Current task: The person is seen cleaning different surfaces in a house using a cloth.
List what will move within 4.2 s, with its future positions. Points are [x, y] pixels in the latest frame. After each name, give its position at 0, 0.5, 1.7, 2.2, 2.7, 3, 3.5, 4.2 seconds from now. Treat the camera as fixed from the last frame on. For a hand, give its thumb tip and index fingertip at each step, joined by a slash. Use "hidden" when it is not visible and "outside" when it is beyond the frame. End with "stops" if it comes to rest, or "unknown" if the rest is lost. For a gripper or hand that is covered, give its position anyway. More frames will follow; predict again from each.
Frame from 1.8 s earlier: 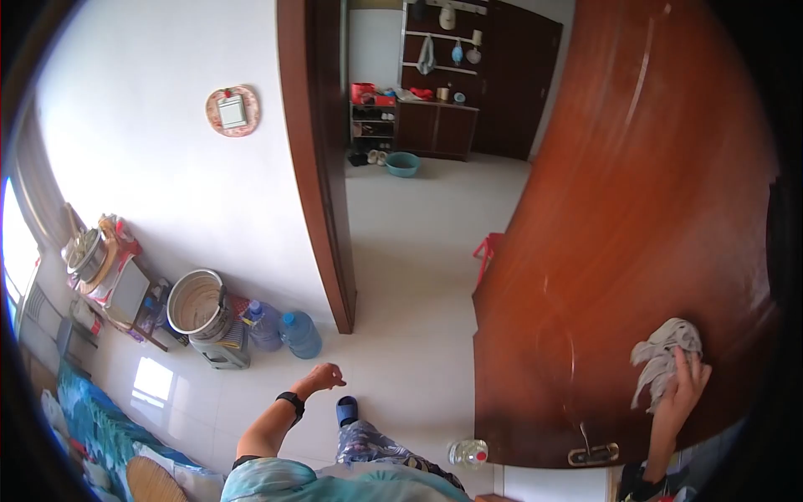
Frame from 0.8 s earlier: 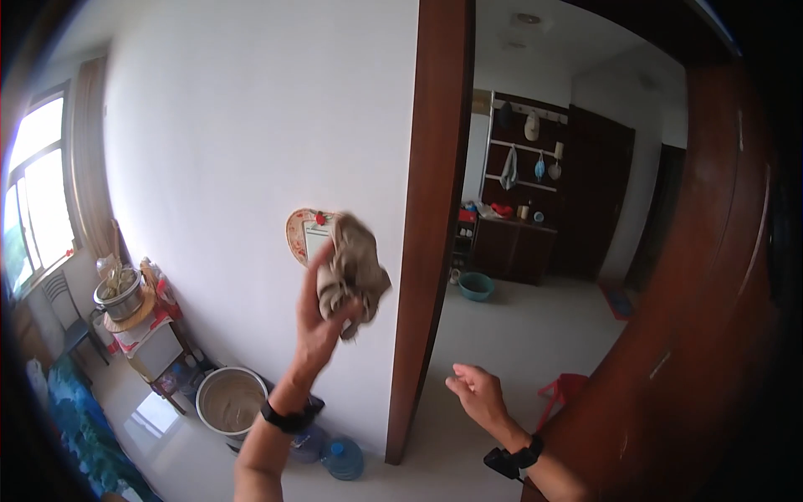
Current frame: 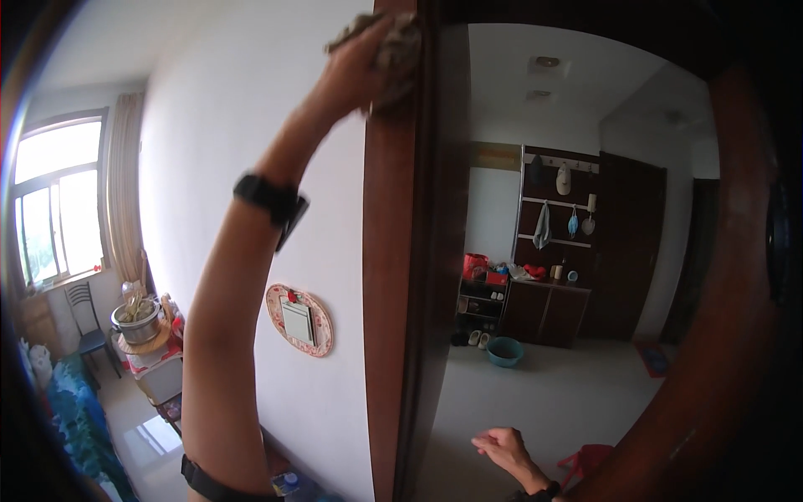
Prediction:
beige cleaning cloth: [386, 53] [392, 266] outside [426, 93] [427, 25] [433, 262] [421, 268] [403, 501]
left hand: [400, 62]/[392, 19] [400, 300]/[421, 262] outside [419, 126]/[427, 119] [431, 30]/[445, 16] [418, 299]/[426, 292] [397, 292]/[417, 269] [409, 488]/[414, 482]
right hand: [473, 440]/[478, 442] [412, 421]/[422, 402] [383, 407]/[425, 366] [378, 402]/[417, 363] [381, 407]/[419, 365] [402, 411]/[431, 378] [441, 460]/[447, 458] outside/[428, 475]

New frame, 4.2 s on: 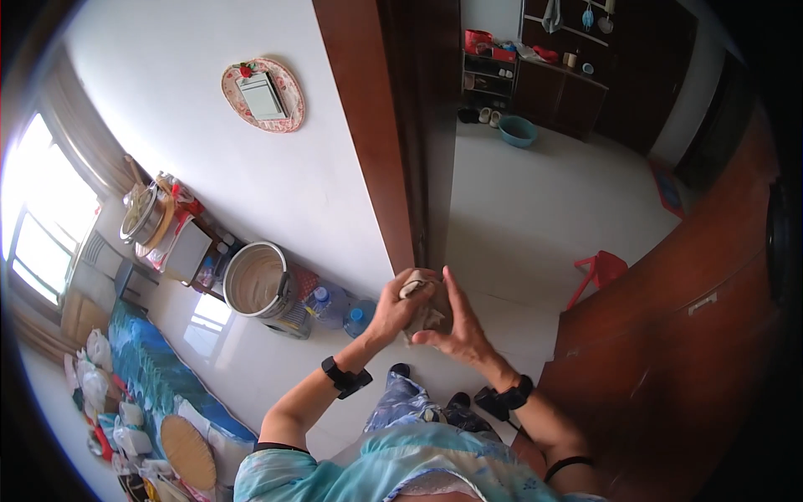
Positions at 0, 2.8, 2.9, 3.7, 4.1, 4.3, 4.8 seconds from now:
beige cleaning cloth: [425, 305] outside outside hidden [417, 32] [443, 149] [428, 44]
left hand: [430, 287]/[434, 277] [380, 117]/[297, 89] [383, 116]/[302, 86] [392, 123]/[306, 106] [374, 110]/[280, 93] [374, 110]/[294, 83] [359, 108]/[290, 80]
right hand: [414, 340]/[448, 267] outside outside unknown

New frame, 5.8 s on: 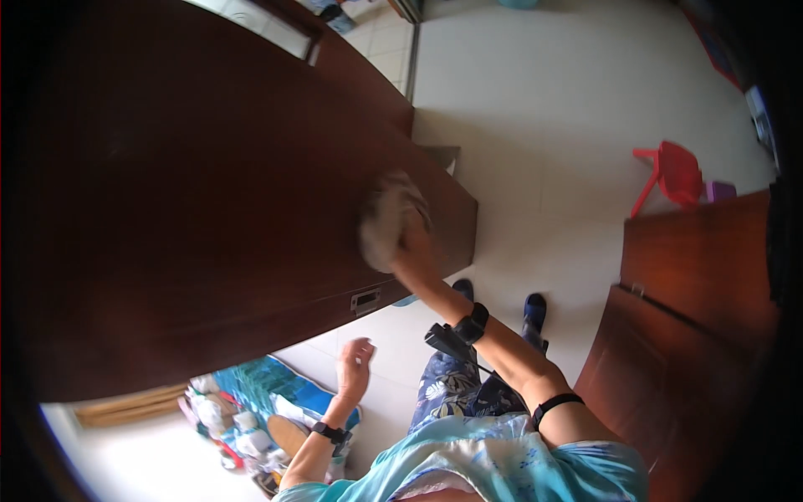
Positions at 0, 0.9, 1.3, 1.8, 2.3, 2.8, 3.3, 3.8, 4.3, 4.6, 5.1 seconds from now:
beige cleaning cloth: [393, 220] [381, 248] [417, 221] [456, 241] [443, 226] [466, 242] [449, 186] [474, 223] [454, 276] [430, 279] [368, 292]
left hand: [368, 348]/[366, 342] [403, 392]/[403, 375] [420, 397]/[425, 375] [424, 395]/[424, 357] [424, 393]/[425, 355] [424, 394]/[426, 357] [425, 397]/[424, 360] [426, 397]/[426, 363] [416, 395]/[420, 357] [415, 395]/[422, 363] [438, 383]/[438, 364]
right hand: [364, 238]/[373, 199] [363, 285]/[371, 242] [393, 242]/[395, 217] [447, 238]/[446, 236] [433, 233]/[435, 215] [459, 235]/[460, 238] [449, 194]/[455, 186] [470, 216]/[464, 222] [446, 268]/[444, 277] [427, 273]/[419, 285] [375, 271]/[363, 279]

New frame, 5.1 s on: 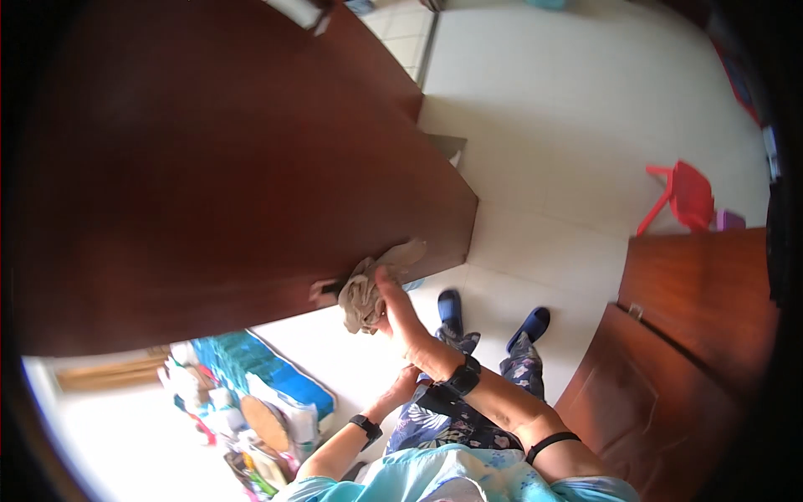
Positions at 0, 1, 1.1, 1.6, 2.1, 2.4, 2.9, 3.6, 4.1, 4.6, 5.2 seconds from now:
beige cleaning cloth: [369, 291] [138, 371] [275, 318] [279, 378] [301, 390] [290, 370] [190, 327] [399, 349] [344, 290] [445, 253] [473, 257]
left hand: [430, 388]/[432, 369] [234, 349]/[236, 319] [244, 333]/[250, 313] [278, 378]/[265, 339] [289, 385]/[296, 331] [276, 382]/[272, 321] [244, 340]/[153, 342] [395, 354]/[411, 325] [409, 390]/[413, 381] [468, 402]/[467, 402] [482, 400]/[479, 402]
right hand: [381, 269]/[364, 274] [206, 385]/[151, 370] [294, 330]/[266, 321] [256, 387]/[268, 348] [283, 380]/[297, 372] [250, 385]/[258, 374] [165, 349]/[198, 347] [441, 382]/[383, 381] [370, 298]/[346, 299] [458, 259]/[449, 265] [481, 264]/[480, 264]

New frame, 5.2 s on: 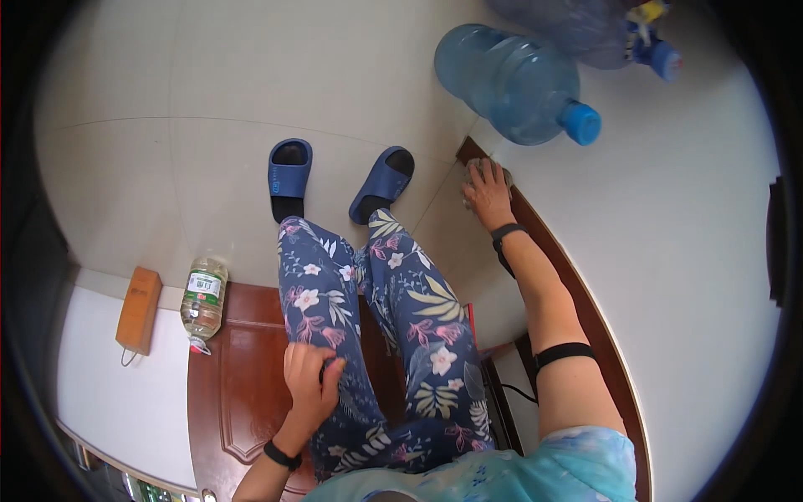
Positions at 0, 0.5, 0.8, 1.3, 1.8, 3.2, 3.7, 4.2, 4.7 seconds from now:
beige cleaning cloth: [484, 179] [476, 168] [530, 222] [650, 385] hidden hidden [661, 468] hidden hidden
left hand: [340, 362]/[331, 358] [332, 367]/[324, 363] [323, 362]/[315, 357] [232, 360]/[214, 350] [197, 161]/[186, 131] [383, 171]/[336, 134] [644, 360]/[640, 229] unknown
right hand: [473, 192]/[468, 184] [471, 178]/[467, 173] [519, 230]/[515, 228] [640, 391]/[647, 385] unknown

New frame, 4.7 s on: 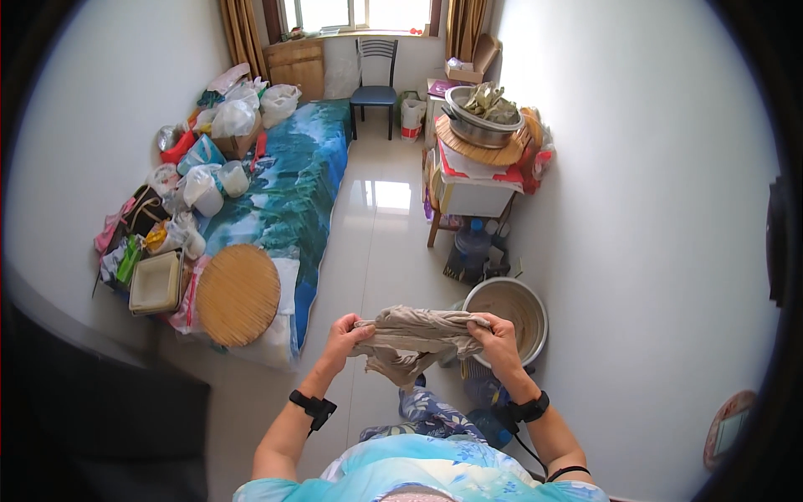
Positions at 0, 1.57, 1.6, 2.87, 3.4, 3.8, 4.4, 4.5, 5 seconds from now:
beige cleaning cloth: [417, 339] [360, 120] [362, 118] [307, 169] [259, 292] [244, 376] [172, 482] [168, 500] hidden
left hand: [374, 329]/[367, 331] [344, 112]/[354, 115] [345, 112]/[355, 116] [307, 170]/[295, 178] [253, 281]/[239, 297] [245, 380]/[239, 394] outside outside unknown
right hand: [467, 324]/[462, 321] [378, 112]/[366, 122] [379, 110]/[370, 118] [309, 146]/[315, 153] [281, 291]/[241, 290] [243, 365]/[230, 379] [167, 482]/[168, 485] [163, 500]/outside unknown

